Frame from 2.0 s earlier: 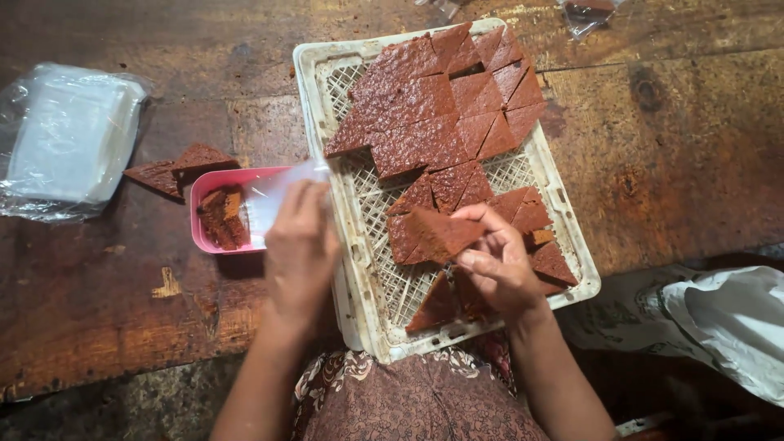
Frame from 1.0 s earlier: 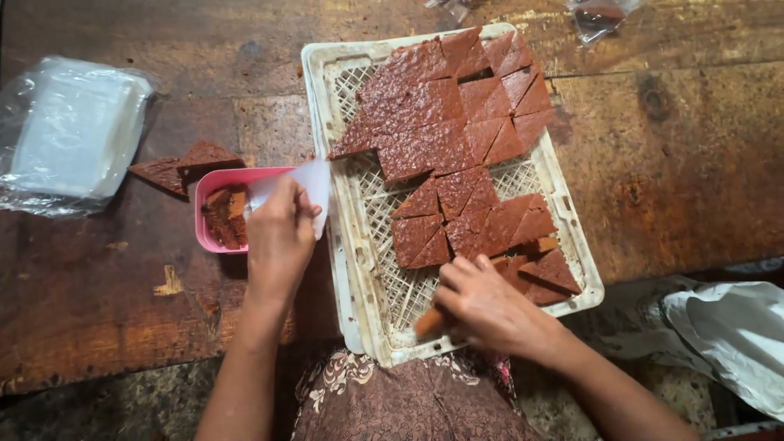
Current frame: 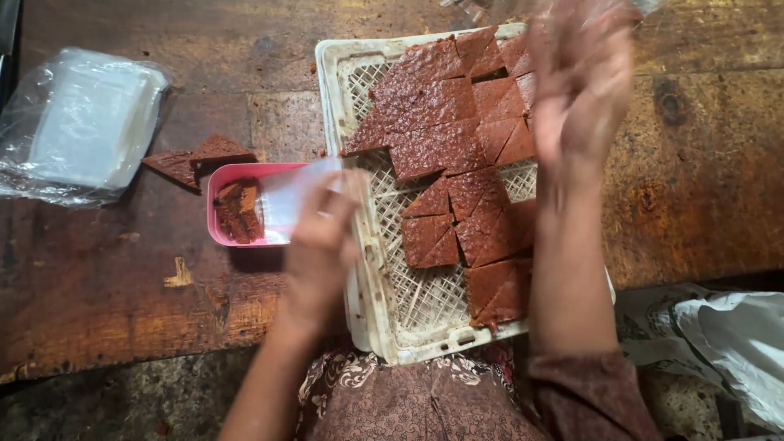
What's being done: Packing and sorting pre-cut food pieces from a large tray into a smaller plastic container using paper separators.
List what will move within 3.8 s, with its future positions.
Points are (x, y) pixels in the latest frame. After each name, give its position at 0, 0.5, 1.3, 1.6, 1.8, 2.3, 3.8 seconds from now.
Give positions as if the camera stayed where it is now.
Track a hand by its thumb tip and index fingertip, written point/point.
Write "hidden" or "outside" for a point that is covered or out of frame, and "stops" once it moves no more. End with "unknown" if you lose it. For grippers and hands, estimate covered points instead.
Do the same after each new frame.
triangular brown cake piece: (365, 137) (400, 114) (449, 155) hidden hidden hidden hidden
triangular brown cake piece: (416, 66) (416, 66) (416, 66) (416, 66) (432, 73) (513, 178) hidden
clear plastic wrapper: hidden (314, 187) (449, 157) hidden hidden hidden hidden
clear plastic wrapper: hidden hidden hidden (310, 188) (314, 183) (323, 173) hidden
left hand: (338, 211)/(351, 176) (335, 207)/(329, 198) (404, 219)/(430, 187) (332, 223)/(325, 168) (333, 208)/(322, 210) (350, 223)/(378, 173) (346, 225)/(364, 193)
right hand: (585, 61)/(567, 38) (403, 113)/(408, 104) (526, 37)/(570, 11) (441, 60)/(416, 23) (443, 82)/(445, 62) (496, 185)/(511, 160) (511, 253)/(514, 221)

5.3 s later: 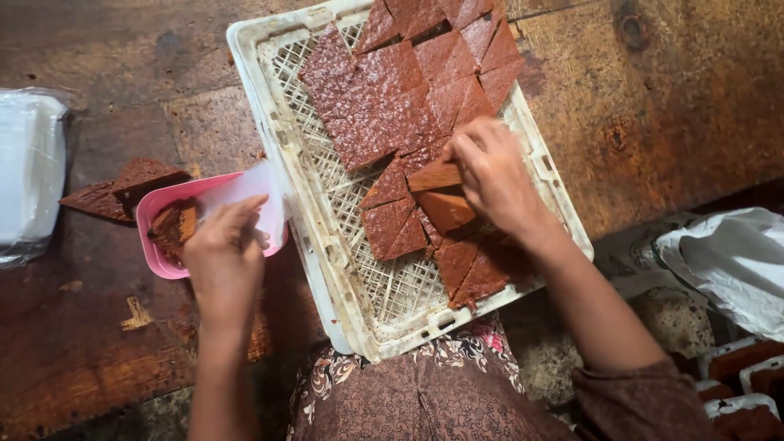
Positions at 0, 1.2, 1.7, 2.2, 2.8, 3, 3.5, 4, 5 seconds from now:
triangular brown cake piece: (436, 178) (628, 40) hidden hidden hidden hidden hidden hidden hidden
triangular brown cake piece: (448, 211) (448, 211) (418, 230) (420, 225) hidden hidden hidden hidden hidden
triangular brown cake piece: hidden (528, 245) (528, 245) (533, 228) (537, 214) (478, 180) (432, 155) (393, 205) (528, 2)
square brown cake piece: hidden (506, 262) hidden hidden (510, 228) (455, 185) (398, 205) stops
clear plastic wrapper: hidden (257, 197) (248, 193) (423, 223) hidden hidden hidden hidden hidden
clear plastic wrapper: hidden hidden hidden hidden (252, 190) (254, 187) (354, 173) (363, 191) (536, 0)
left hand: (259, 224)/(272, 203) (265, 211)/(248, 169) (306, 230)/(329, 193) (387, 261)/(405, 237) (263, 214)/(251, 208) (242, 220)/(262, 196) (364, 210)/(377, 174) (366, 219)/(372, 180) (269, 212)/(251, 164)
right hand: (463, 157)/(458, 155) (563, 107)/(552, 72) (427, 271)/(409, 208) (460, 180)/(476, 158) (529, 228)/(531, 191) (466, 196)/(472, 155) (445, 183)/(443, 137) (402, 229)/(410, 192) (456, 89)/(460, 50)

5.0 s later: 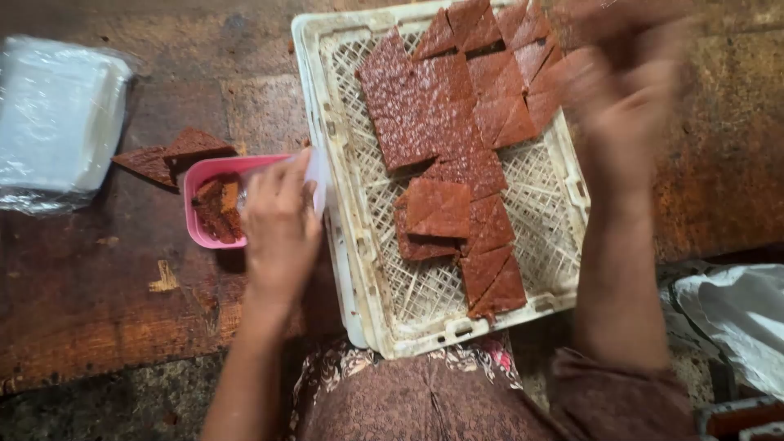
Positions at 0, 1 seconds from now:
clear plastic wrapper: (304, 178) (431, 194)
left hand: (315, 198)/(308, 150) (457, 230)/(457, 193)
right hand: (521, 104)/(536, 68) (434, 226)/(459, 199)

